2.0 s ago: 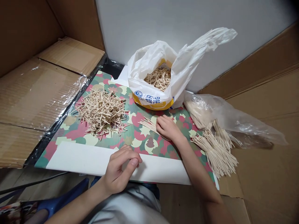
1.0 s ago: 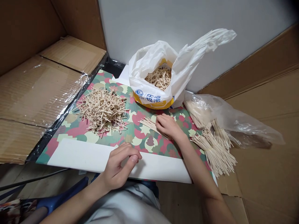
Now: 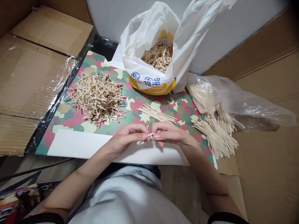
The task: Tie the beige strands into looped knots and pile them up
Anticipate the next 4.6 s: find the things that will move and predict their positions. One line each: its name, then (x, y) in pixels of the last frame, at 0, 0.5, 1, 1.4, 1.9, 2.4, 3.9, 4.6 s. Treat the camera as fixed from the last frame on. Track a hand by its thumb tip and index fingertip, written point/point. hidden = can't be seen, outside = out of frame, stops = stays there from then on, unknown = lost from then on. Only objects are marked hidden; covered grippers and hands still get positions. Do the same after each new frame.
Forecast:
beige strand: (150, 136) (149, 135) (148, 135) (148, 136) (149, 136) (148, 137) (149, 140) (145, 141)
left hand: (148, 136)/(147, 140) (148, 134)/(152, 134) (147, 132)/(147, 134) (146, 132)/(146, 135) (144, 132)/(144, 134) (147, 133)/(148, 135) (150, 140)/(150, 138) (145, 141)/(144, 141)
right hand: (154, 137)/(156, 139) (152, 136)/(151, 141) (149, 137)/(146, 142) (148, 137)/(147, 142) (159, 144)/(157, 146) (149, 139)/(148, 143) (148, 139)/(148, 146) (146, 143)/(142, 148)

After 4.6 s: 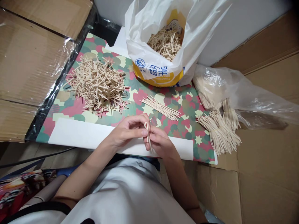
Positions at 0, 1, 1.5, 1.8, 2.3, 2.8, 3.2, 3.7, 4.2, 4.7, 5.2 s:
left hand: (149, 133)/(148, 133) (147, 129)/(146, 131) (151, 135)/(149, 136) (148, 135)/(148, 136) (148, 131)/(149, 133) (147, 135)/(148, 138) (149, 142)/(148, 142) (149, 142)/(148, 141) (150, 135)/(147, 135) (150, 135)/(146, 136) (146, 135)/(142, 136)
right hand: (149, 135)/(145, 139) (153, 141)/(151, 145) (160, 133)/(157, 137) (156, 132)/(154, 137) (153, 131)/(151, 135) (149, 132)/(149, 135) (147, 137)/(149, 138) (147, 138)/(148, 139) (148, 133)/(151, 135) (153, 135)/(151, 140) (152, 133)/(151, 136)

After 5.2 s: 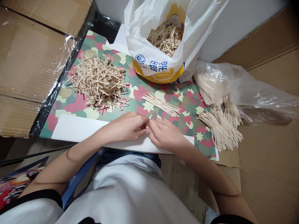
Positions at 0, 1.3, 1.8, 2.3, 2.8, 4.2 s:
beige strand: (147, 128) (156, 127) (157, 125) (155, 130) (151, 127) (152, 129)
left hand: (146, 130)/(143, 131) (157, 129)/(151, 130) (156, 130)/(154, 130) (153, 130)/(151, 130) (150, 130)/(145, 132) (154, 128)/(151, 131)
right hand: (152, 128)/(152, 131) (158, 128)/(159, 131) (157, 129)/(156, 129) (158, 131)/(156, 135) (155, 130)/(155, 135) (153, 128)/(157, 132)

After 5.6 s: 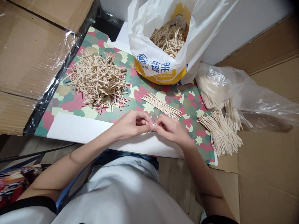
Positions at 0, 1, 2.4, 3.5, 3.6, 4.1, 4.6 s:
left hand: (155, 128)/(152, 129) (155, 123)/(155, 126) (157, 131)/(153, 138) (150, 127)/(148, 127) (150, 126)/(147, 127) (152, 129)/(151, 128) (152, 129)/(150, 128)
right hand: (154, 126)/(159, 130) (156, 125)/(157, 129) (157, 130)/(159, 134) (156, 130)/(159, 137) (157, 130)/(160, 137) (154, 128)/(153, 132) (154, 128)/(153, 133)

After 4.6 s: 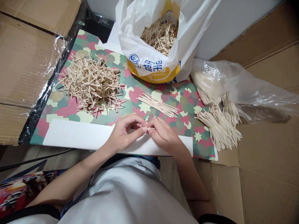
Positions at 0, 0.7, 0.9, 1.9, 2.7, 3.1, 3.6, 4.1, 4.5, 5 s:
beige strand: (149, 129) (147, 133) (147, 133) (150, 128) (149, 132) (149, 131) (155, 130) (162, 145) (155, 160) (160, 180)
left hand: (148, 129)/(146, 129) (146, 130)/(145, 133) (147, 133)/(144, 133) (146, 129)/(146, 130) (147, 132)/(144, 132) (147, 129)/(146, 131) (150, 132)/(150, 133) (153, 145)/(155, 148) (157, 169)/(153, 164) (159, 176)/(152, 182)
right hand: (150, 128)/(150, 133) (150, 131)/(151, 142) (151, 131)/(154, 142) (149, 131)/(149, 135) (151, 131)/(152, 138) (151, 129)/(152, 135) (168, 129)/(163, 131) (171, 141)/(167, 144) (158, 161)/(162, 166) (161, 175)/(164, 183)

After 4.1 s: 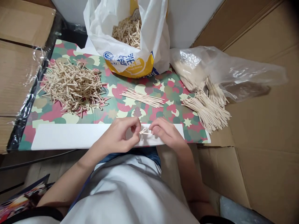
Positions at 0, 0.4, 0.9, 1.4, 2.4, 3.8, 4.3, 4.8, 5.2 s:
beige strand: (144, 133) (135, 146) (139, 162) (136, 160) (134, 142) hidden hidden hidden hidden
beige strand: hidden hidden hidden hidden hidden hidden (150, 105) (140, 120) (134, 118)
left hand: (136, 134)/(137, 136) (136, 153)/(133, 150) (135, 158)/(131, 164) (133, 155)/(126, 166) (116, 137)/(119, 134) (104, 131)/(112, 137) (107, 110)/(112, 107) (130, 121)/(131, 126) (126, 115)/(128, 116)
right hand: (151, 128)/(150, 132) (137, 146)/(144, 151) (139, 157)/(145, 165) (142, 159)/(154, 168) (139, 144)/(141, 148) (142, 96)/(145, 100) (146, 98)/(149, 102) (139, 119)/(144, 120) (133, 116)/(137, 118)

